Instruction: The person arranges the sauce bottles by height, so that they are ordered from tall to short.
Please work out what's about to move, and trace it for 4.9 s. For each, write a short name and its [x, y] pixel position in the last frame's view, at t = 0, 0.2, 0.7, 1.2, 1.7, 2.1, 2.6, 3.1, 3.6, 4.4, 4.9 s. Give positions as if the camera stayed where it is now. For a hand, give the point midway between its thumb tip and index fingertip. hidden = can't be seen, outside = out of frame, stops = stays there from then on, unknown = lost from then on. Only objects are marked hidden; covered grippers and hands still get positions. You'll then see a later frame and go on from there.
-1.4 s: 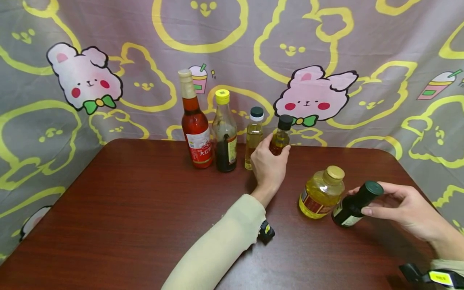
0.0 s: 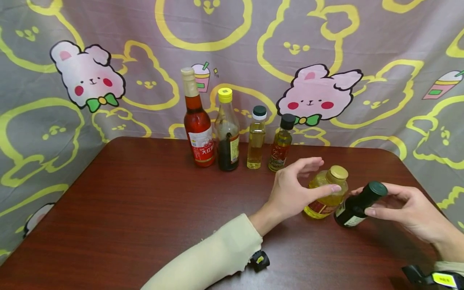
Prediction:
wide yellow oil bottle with gold cap: [325, 193] [325, 193] [326, 193] [326, 192] [326, 193] [326, 193] [324, 190] [321, 182] [318, 167] [314, 151] [314, 151]
left hand: [330, 174] [333, 182] [330, 186] [329, 189] [328, 191] [329, 190] [326, 187] [322, 179] [319, 164] [314, 147] [314, 146]

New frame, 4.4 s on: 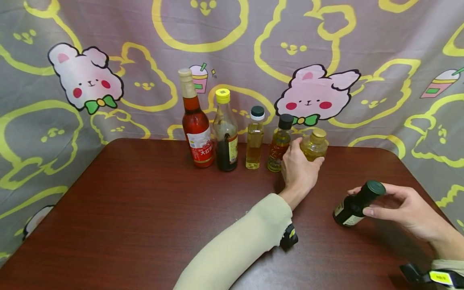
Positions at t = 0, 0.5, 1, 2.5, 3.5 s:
small dark green bottle: [357, 205] [357, 204] [358, 204] [341, 156] [340, 156]
right hand: [361, 200] [361, 199] [360, 198] [346, 150] [342, 152]

